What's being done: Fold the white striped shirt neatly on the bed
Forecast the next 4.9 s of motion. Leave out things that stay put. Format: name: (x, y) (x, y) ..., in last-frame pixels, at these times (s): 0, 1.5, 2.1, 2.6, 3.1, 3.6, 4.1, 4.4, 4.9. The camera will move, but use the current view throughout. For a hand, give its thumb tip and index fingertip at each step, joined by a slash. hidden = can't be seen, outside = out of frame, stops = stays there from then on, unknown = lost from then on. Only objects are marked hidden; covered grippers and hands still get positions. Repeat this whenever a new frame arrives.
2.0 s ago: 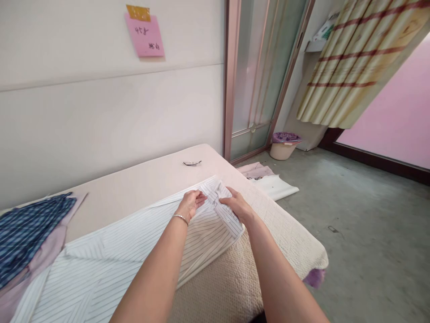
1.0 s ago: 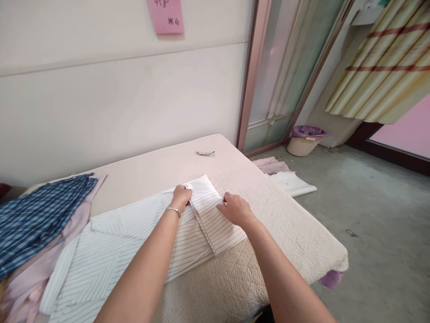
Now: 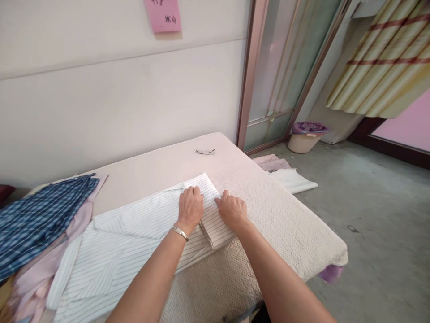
white striped shirt: (146, 239) (151, 245) (152, 246) (142, 251) (144, 249) (153, 242) (163, 234) (178, 229) (185, 230)
left hand: (203, 197)/(202, 194) (37, 314)/(35, 321) (63, 299)/(54, 303) (59, 292)/(54, 290) (51, 291)/(48, 298) (42, 278)/(59, 279) (98, 212)/(100, 213) (152, 185)/(152, 190) (152, 216)/(150, 214)

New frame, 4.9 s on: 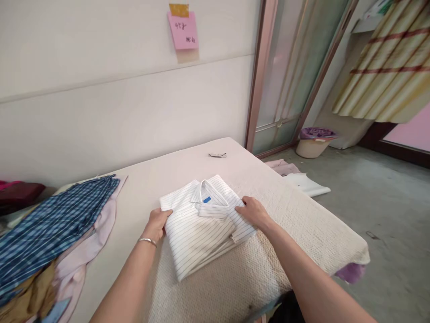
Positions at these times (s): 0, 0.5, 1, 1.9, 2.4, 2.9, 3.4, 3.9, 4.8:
white striped shirt: (205, 226) (176, 274) (176, 274) (170, 270) (179, 256) (181, 255) (180, 252) (178, 255) (185, 255)
right hand: (239, 207)/(241, 207) (195, 203)/(194, 201) (201, 230)/(208, 238) (197, 215)/(203, 222) (210, 212)/(212, 218) (212, 211)/(214, 217) (212, 216)/(217, 219) (218, 252)/(222, 264) (205, 216)/(205, 205)

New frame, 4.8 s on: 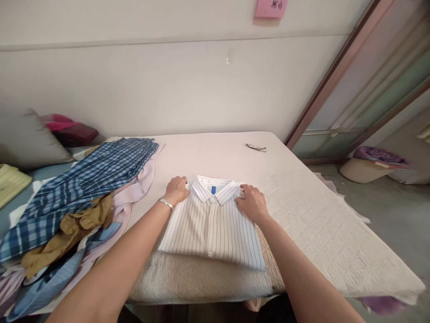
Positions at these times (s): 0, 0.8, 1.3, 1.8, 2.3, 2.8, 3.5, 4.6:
white striped shirt: (212, 224) (213, 223) (209, 251) (208, 301) (209, 293) (212, 222) (212, 219) (215, 216)
left hand: (187, 191)/(186, 185) (190, 187)/(187, 185) (137, 283)/(149, 269) outside outside unknown
right hand: (239, 198)/(240, 189) (244, 193)/(249, 197) (293, 310)/(285, 316) outside outside (243, 188)/(246, 198) (243, 194)/(245, 198) (250, 215)/(254, 221)

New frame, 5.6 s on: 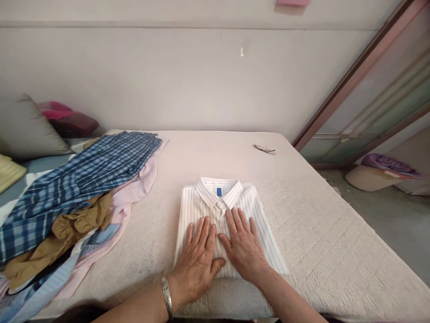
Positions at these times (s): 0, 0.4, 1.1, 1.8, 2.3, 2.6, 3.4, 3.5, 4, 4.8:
white striped shirt: (224, 231) (220, 232) (220, 230) (221, 232) (221, 229) (221, 230) (222, 232) (222, 232) (223, 231) (325, 243)
left hand: (223, 261)/(219, 227) (206, 212)/(201, 191) (184, 196)/(183, 194) (184, 194)/(185, 194) (201, 208)/(195, 191) (191, 205)/(188, 194) (192, 208)/(186, 209) (192, 209)/(187, 209) (194, 207)/(188, 211) (277, 211)/(273, 212)
right hand: (220, 232)/(226, 211) (233, 204)/(244, 187) (238, 200)/(247, 187) (236, 205)/(245, 192) (230, 209)/(238, 191) (243, 202)/(247, 189) (260, 197)/(260, 202) (260, 196)/(258, 200) (264, 198)/(264, 202) (364, 216)/(368, 219)

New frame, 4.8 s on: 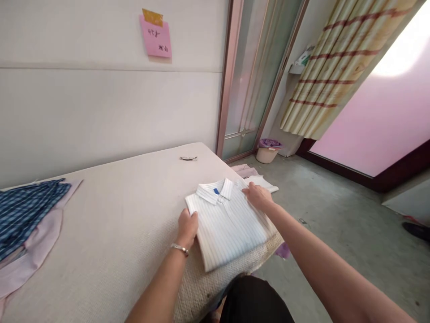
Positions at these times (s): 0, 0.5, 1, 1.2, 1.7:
white striped shirt: (226, 222) (230, 216) (233, 215) stops
left hand: (195, 213)/(195, 214) (203, 211)/(202, 211) (214, 203)/(203, 194) (220, 207)/(206, 195) (222, 238)/(216, 218)
right hand: (244, 190)/(249, 190) (247, 186)/(251, 188) (241, 184)/(248, 180) (230, 192)/(235, 182) (236, 206)/(242, 194)

